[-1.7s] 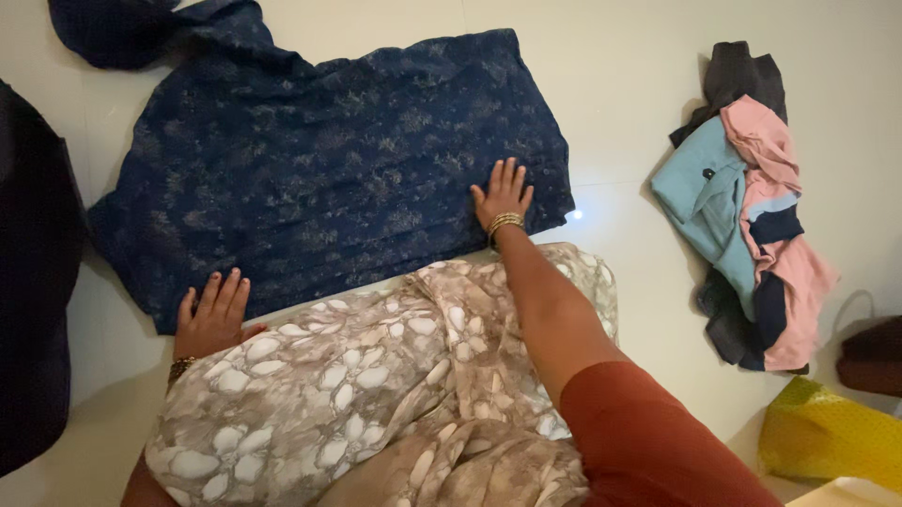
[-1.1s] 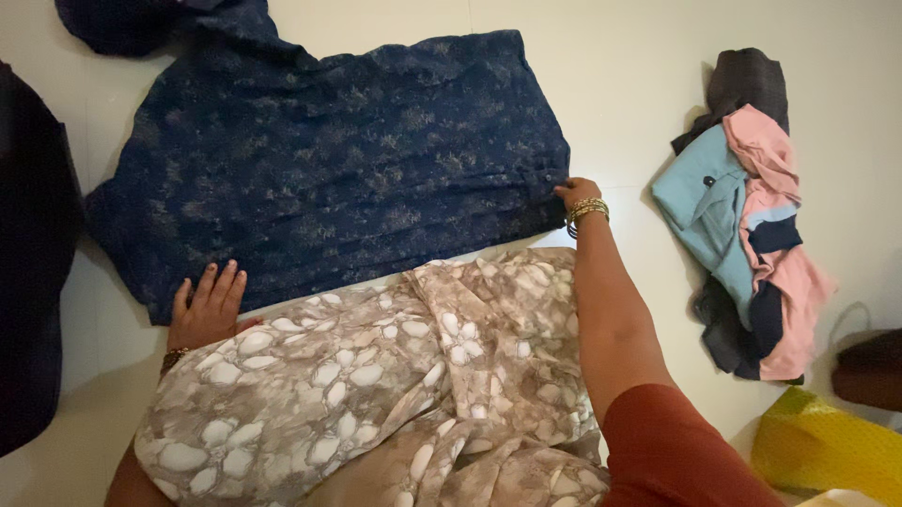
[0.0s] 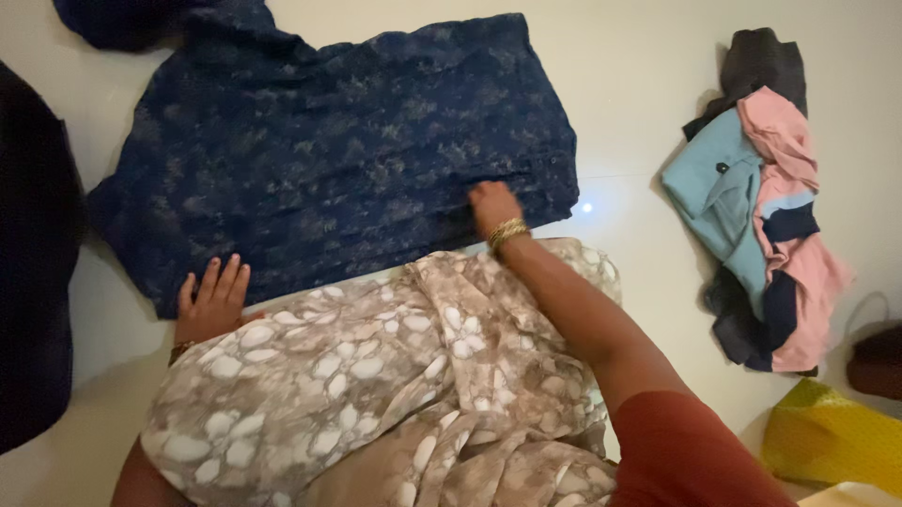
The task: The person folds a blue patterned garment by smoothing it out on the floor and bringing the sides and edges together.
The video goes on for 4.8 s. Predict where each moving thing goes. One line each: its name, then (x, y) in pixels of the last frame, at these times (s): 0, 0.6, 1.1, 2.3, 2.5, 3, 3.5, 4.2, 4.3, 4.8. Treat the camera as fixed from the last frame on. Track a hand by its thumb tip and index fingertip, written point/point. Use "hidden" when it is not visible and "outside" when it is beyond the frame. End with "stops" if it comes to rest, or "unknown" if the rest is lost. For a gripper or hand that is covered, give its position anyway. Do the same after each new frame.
blue patterned shirt: (342, 155) (371, 144) (351, 149) (338, 150) (340, 149) (326, 152) (325, 152) (337, 144) (353, 147) (355, 149)
left hand: (265, 310)/(244, 268) (275, 230)/(267, 206) (336, 213)/(341, 209) (356, 221)/(357, 214) (369, 225)/(363, 224) (389, 213)/(391, 209) (389, 237)/(370, 193) (388, 233)/(370, 188) (394, 237)/(376, 191) (199, 236)/(186, 228)
right hand: (475, 197)/(475, 197) (520, 181)/(512, 176) (508, 183)/(505, 179) (512, 175)/(511, 174) (513, 180)/(510, 180) (416, 226)/(404, 191) (447, 218)/(452, 177) (482, 205)/(501, 167) (489, 201)/(509, 160) (414, 204)/(412, 179)

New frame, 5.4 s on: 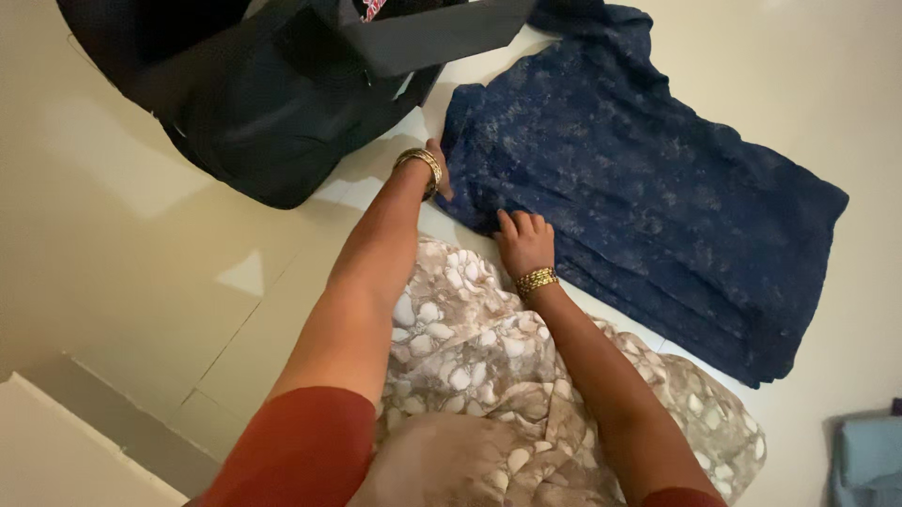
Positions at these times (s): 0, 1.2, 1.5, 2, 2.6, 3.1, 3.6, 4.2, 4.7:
left hand: (452, 196)/(428, 147) (458, 164)/(463, 154) (510, 211)/(523, 193) (476, 242)/(482, 190) (486, 229)/(483, 178) (420, 148)/(422, 156) (414, 151)/(420, 149) (419, 124)/(408, 142) (423, 134)/(421, 140)
right hand: (497, 235)/(500, 211) (472, 223)/(472, 203) (520, 231)/(521, 205) (517, 250)/(534, 213) stops

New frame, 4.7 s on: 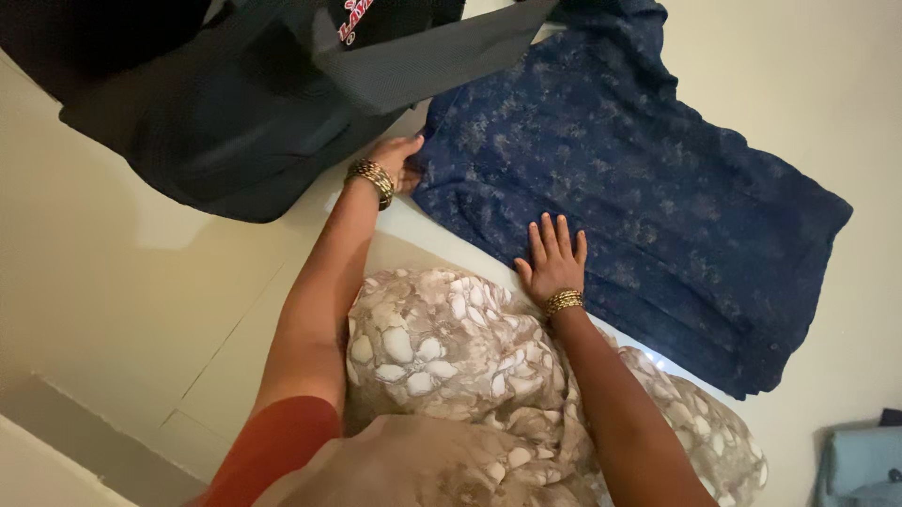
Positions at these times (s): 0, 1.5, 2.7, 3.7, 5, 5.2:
left hand: (421, 139)/(419, 144) (422, 167)/(432, 159) (479, 232)/(464, 179) (466, 264)/(476, 214) (464, 271)/(474, 221) (493, 239)/(500, 212)
right hand: (517, 259)/(533, 223) (516, 260)/(532, 223) (515, 262)/(531, 225) (479, 170)/(473, 130) (532, 127)/(560, 98) (557, 152)/(583, 125)

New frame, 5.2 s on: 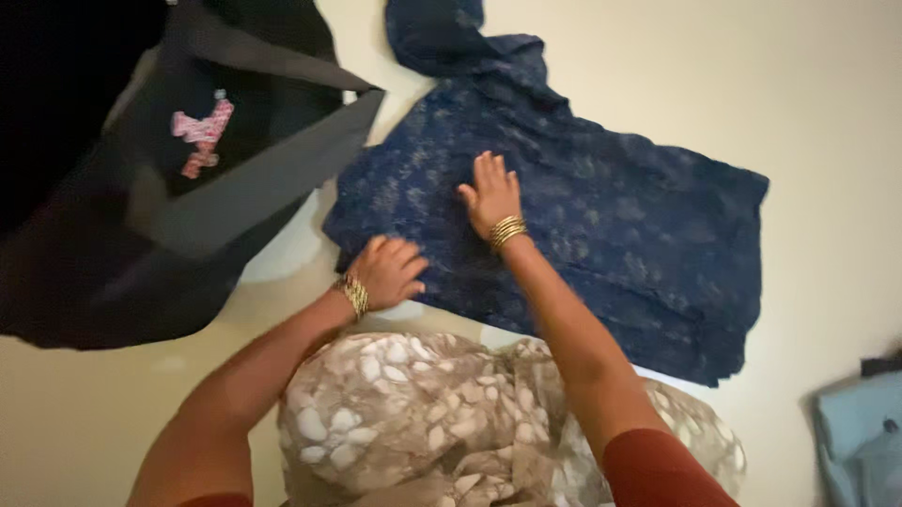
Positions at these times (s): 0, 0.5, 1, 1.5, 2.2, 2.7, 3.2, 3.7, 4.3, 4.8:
blue patterned shirt: (550, 218) (553, 223) (554, 223) (561, 218) (558, 212) (572, 211) stops
left hand: (421, 290)/(422, 261) (475, 233)/(471, 187) (481, 212)/(475, 179) (502, 130)/(499, 92) (510, 146)/(503, 105) (524, 49)/(524, 42) (520, 8)/(513, 11) (513, 22)/(507, 26) (528, 64)/(509, 64) (507, 25)/(509, 18)
right hand: (463, 188)/(481, 157) (595, 217)/(618, 197) (634, 221)/(654, 207) (629, 192)/(661, 166) (663, 189)/(696, 165) (783, 165)/(789, 135) (801, 177)/(804, 174) (809, 166)/(809, 179) (791, 166)/(800, 168) (793, 170)/(816, 146)

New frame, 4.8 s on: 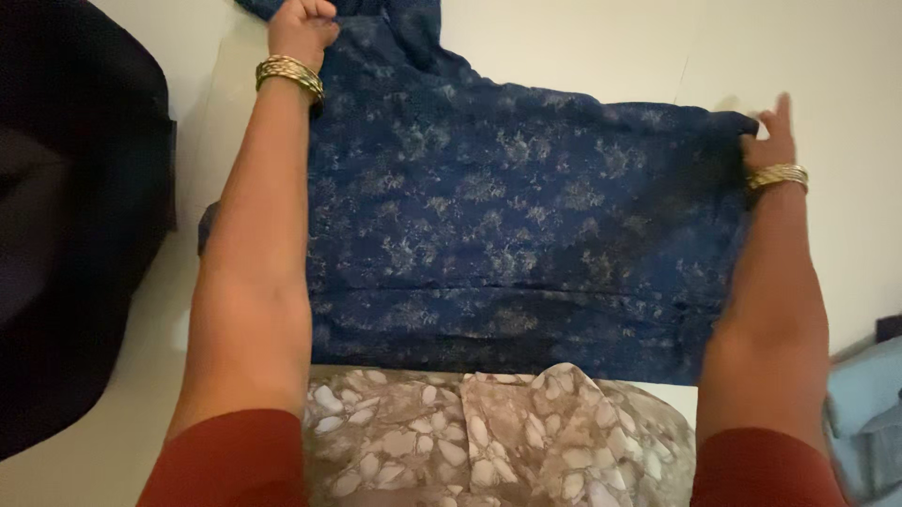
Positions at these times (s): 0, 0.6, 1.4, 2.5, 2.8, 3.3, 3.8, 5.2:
blue patterned shirt: (479, 225) (474, 223) (458, 219) (458, 228) (458, 231) (448, 223) (449, 231) (457, 232)
left hand: (335, 21)/(333, 12) (371, 29)/(364, 15) (444, 62)/(441, 47) (411, 173)/(385, 125) (411, 174)/(385, 125) (391, 226)/(364, 184) (376, 235)/(348, 194) (381, 237)/(354, 196)
right hand: (744, 133)/(768, 98) (734, 120)/(764, 97) (470, 181)/(481, 139) (582, 162)/(611, 126) (677, 175)/(712, 150) (470, 230)/(488, 185) (644, 201)/(687, 179) (671, 153)/(703, 123)

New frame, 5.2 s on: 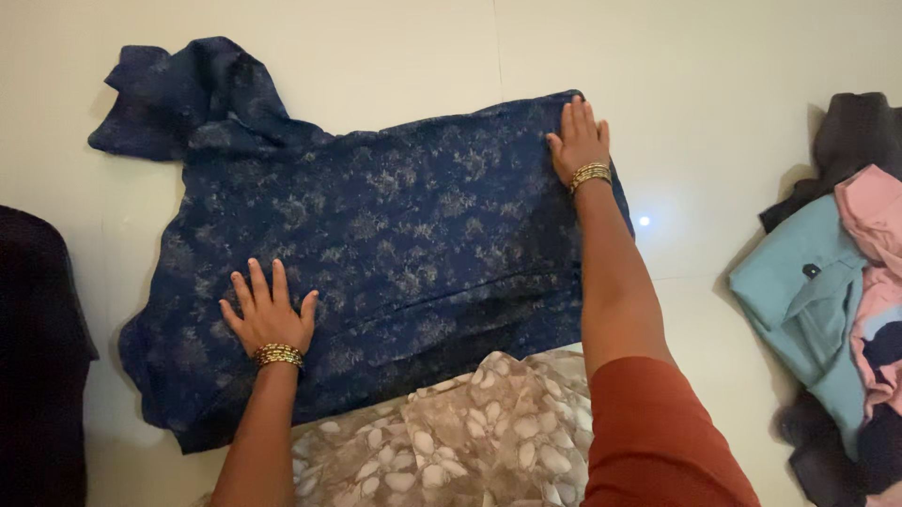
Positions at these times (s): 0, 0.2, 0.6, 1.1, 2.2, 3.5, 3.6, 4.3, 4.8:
blue patterned shirt: (383, 263) (381, 266) (373, 266) (380, 265) (377, 266) (377, 267) (378, 266) (406, 246) (384, 248)
left hand: (312, 291)/(274, 261) (312, 291)/(272, 261) (309, 289)/(269, 258) (310, 293)/(269, 262) (309, 295)/(269, 264) (310, 298)/(269, 266) (310, 298)/(269, 266) (237, 318)/(212, 280) (282, 347)/(265, 309)
right hand: (549, 136)/(567, 103) (561, 132)/(586, 105) (550, 180)/(572, 146) (366, 268)/(368, 226) (411, 219)/(415, 182) (548, 169)/(573, 141) (557, 169)/(583, 145) (334, 245)/(333, 204) (253, 275)/(226, 247)

